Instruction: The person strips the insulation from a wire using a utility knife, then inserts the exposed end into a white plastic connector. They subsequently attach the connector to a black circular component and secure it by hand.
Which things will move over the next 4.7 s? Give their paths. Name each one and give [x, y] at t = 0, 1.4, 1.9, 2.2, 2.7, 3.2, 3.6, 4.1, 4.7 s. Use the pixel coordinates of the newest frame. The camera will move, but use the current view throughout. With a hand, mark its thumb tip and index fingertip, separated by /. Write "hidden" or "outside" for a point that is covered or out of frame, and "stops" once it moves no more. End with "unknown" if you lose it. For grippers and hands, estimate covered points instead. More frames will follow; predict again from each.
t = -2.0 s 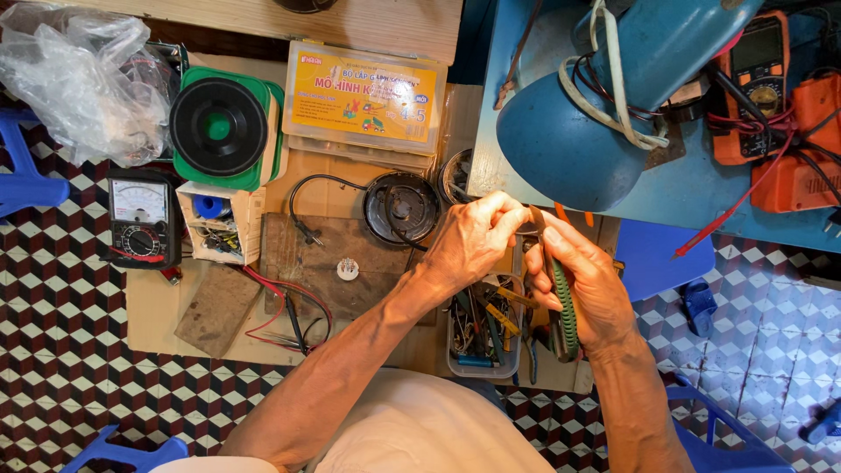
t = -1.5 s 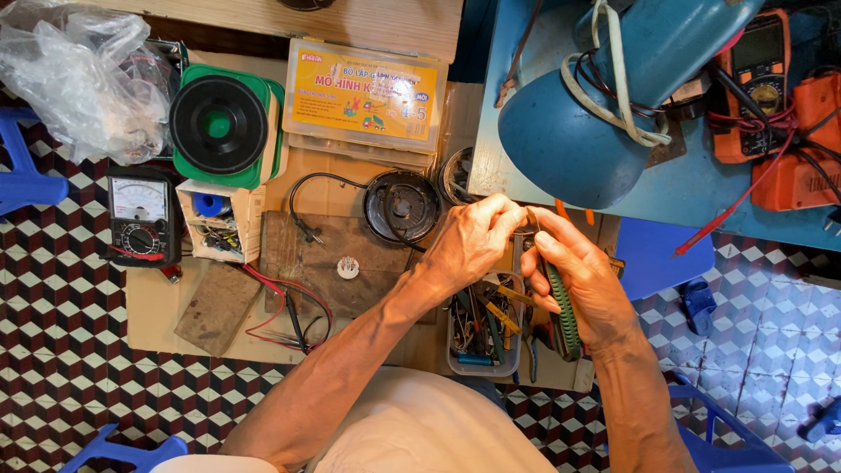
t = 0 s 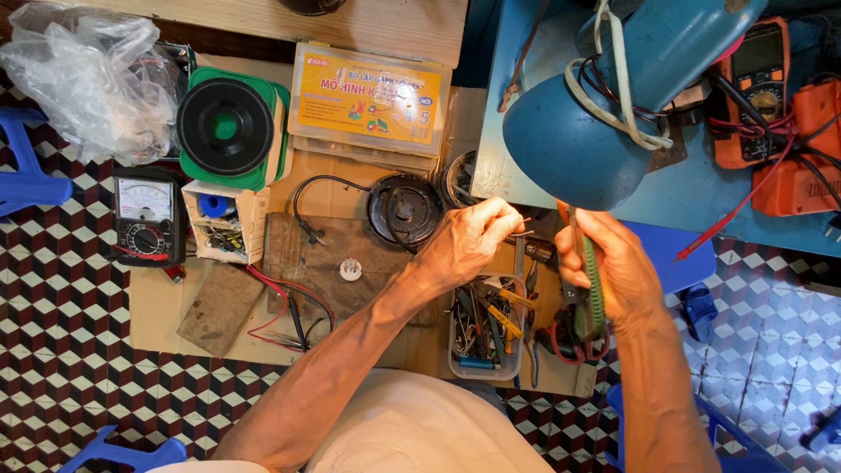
green-handled utility knife: [590, 269] [654, 191] stops
right hand: [585, 212]/[564, 211] [546, 234]/[536, 238] [534, 232]/[541, 222] [540, 224]/[529, 228] [535, 233]/[542, 223] [559, 227]/[543, 229] [542, 232]/[547, 223] [551, 227]/[539, 231] [536, 235]/[542, 228]

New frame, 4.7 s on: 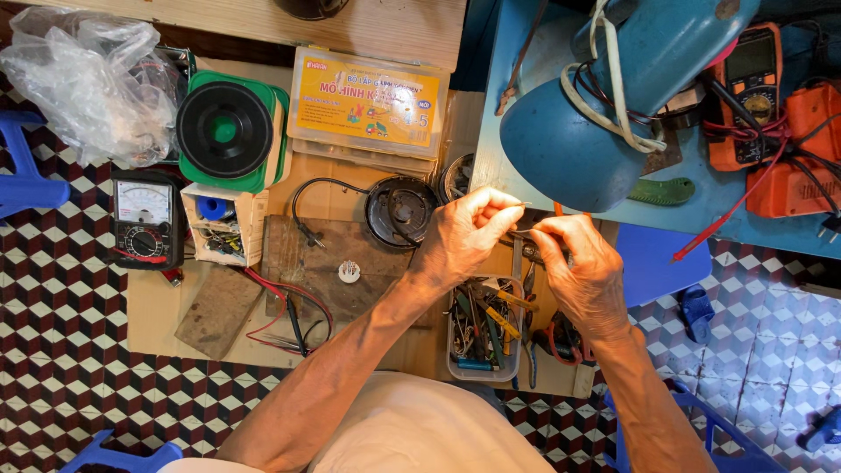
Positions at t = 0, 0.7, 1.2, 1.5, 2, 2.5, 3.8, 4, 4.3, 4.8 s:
left hand: [518, 214]/[518, 208] [520, 229]/[519, 226] [521, 221]/[517, 221] [520, 223]/[516, 221] [521, 220]/[517, 211] [521, 219]/[513, 214] [519, 218]/[514, 213] [521, 219]/[516, 215] [518, 219]/[512, 219] [526, 222]/[522, 217]
right hand: [536, 234]/[542, 227] [543, 235]/[533, 240] [534, 233]/[542, 225] [533, 237]/[540, 225] [535, 238]/[554, 217] [539, 226]/[537, 225] [553, 231]/[545, 219] [526, 228]/[540, 219] [532, 229]/[537, 221] [560, 228]/[541, 226]

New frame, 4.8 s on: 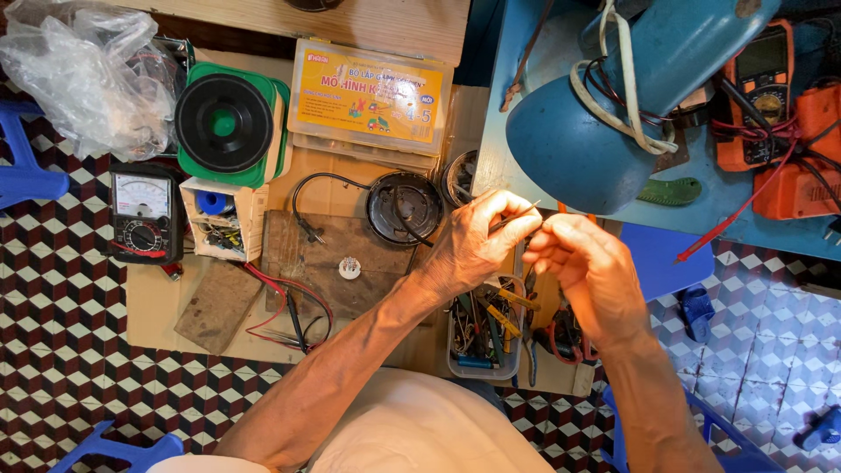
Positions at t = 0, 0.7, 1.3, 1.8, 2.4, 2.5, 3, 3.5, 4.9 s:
black power cord: [420, 239] [419, 245] [446, 232] [355, 297] [473, 295] [477, 275] [479, 268] [532, 279] [541, 272]
white round plastic connector: [348, 268] [348, 268] [348, 268] [348, 268] [348, 268] [348, 268] [396, 259] [539, 217] [558, 223]
left hand: [533, 220]/[529, 215] [526, 221]/[520, 219] [468, 196]/[470, 189] [222, 276]/[286, 238] [367, 223]/[375, 220] [377, 266]/[362, 247] [411, 267]/[400, 238] [542, 228]/[535, 183] [537, 204]/[553, 206]
right hand: [567, 226]/[548, 224] [539, 225]/[547, 218] [454, 253]/[465, 191] [379, 280]/[375, 270] [586, 309]/[577, 277] [612, 319]/[617, 297] [617, 337]/[619, 317] [616, 239]/[609, 224] [580, 216]/[579, 214]

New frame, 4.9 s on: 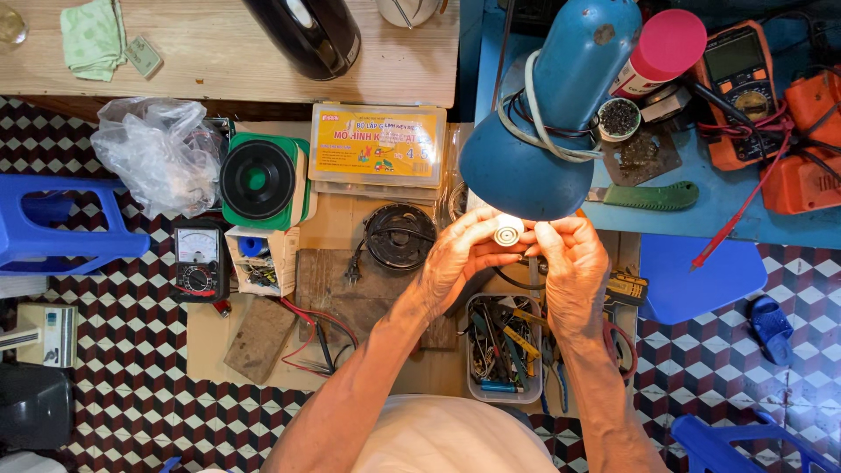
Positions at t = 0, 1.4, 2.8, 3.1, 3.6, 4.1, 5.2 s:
black power cord: [513, 281] [501, 295] [486, 288] [481, 291] [477, 293] stops
white round plastic connector: [507, 233] [481, 219] [467, 223] [463, 229] [459, 230] stops
left hand: [492, 218]/[512, 220] [494, 235]/[490, 197] [478, 240]/[479, 202] [475, 237]/[486, 205] [468, 227]/[486, 201] stops
right hand: [542, 227]/[543, 225] [534, 237]/[535, 240] [530, 242]/[513, 242] [524, 245]/[510, 248] [519, 247]/[505, 247] stops

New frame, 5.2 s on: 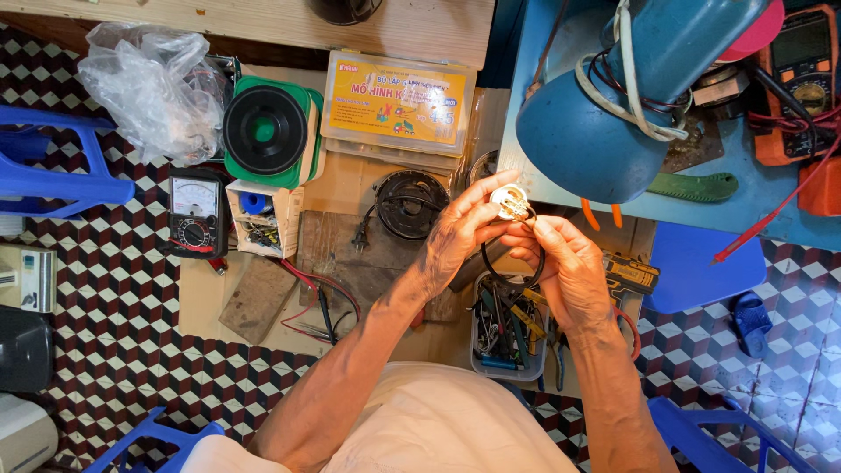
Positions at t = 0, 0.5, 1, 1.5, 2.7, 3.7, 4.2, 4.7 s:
black power cord: [494, 272] [493, 273] [461, 232] [443, 239] [506, 350] outside outside [307, 418]
white round plastic connector: [509, 201] [506, 201] [387, 227] [374, 235] [398, 272] [401, 284] [402, 291] [398, 321]
black circular kettle base: [411, 204] [411, 204] [411, 204] [411, 204] [423, 230] [372, 345] [481, 242] [474, 263]
left hand: [496, 200]/[516, 172] [493, 201]/[512, 172] [370, 230]/[382, 205] [359, 237]/[368, 224] [404, 264]/[409, 259] [432, 260]/[436, 266] [427, 291]/[430, 290] [411, 305]/[412, 311]
right hand: [544, 227]/[527, 221] [547, 228]/[529, 223] [544, 237]/[530, 227] [517, 293]/[506, 279] [719, 439]/[696, 404] outside/[497, 451] outside outside/[546, 331]

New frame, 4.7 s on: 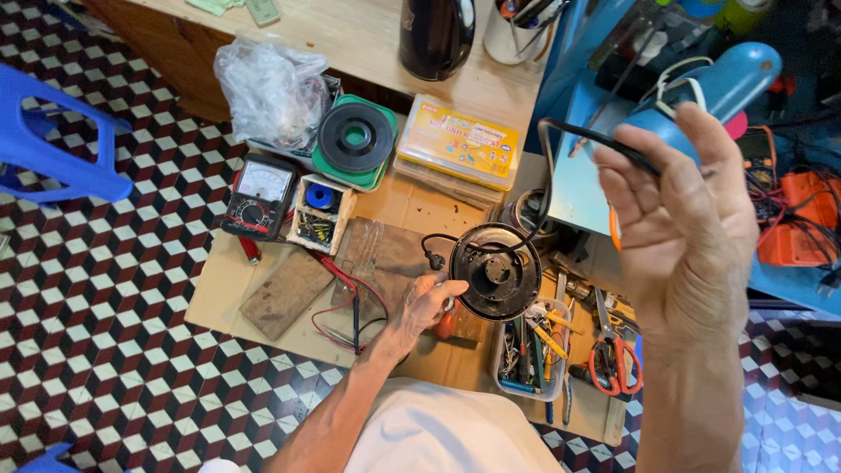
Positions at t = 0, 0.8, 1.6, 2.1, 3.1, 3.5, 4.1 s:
black power cord: [548, 197] [448, 278] [466, 249] [406, 234] [466, 302] [460, 286] [433, 316]
white round plastic connector: [447, 302] [429, 309] hidden hidden hidden [474, 256] [477, 252]
black circular kettle base: [495, 272] [456, 248] [522, 272] [539, 253] [504, 245] [513, 265] [510, 289]
left hand: [462, 285]/[458, 295] [436, 285]/[433, 292] [464, 250]/[463, 253] [392, 265]/[393, 280] [489, 222]/[481, 235] [497, 231]/[489, 248] [506, 260]/[500, 261]
right hand: [679, 163]/[692, 117] [598, 329]/[576, 319] [558, 306]/[535, 302] [568, 284]/[549, 272] [546, 292]/[549, 278] [543, 258]/[541, 250] [525, 248]/[526, 242]

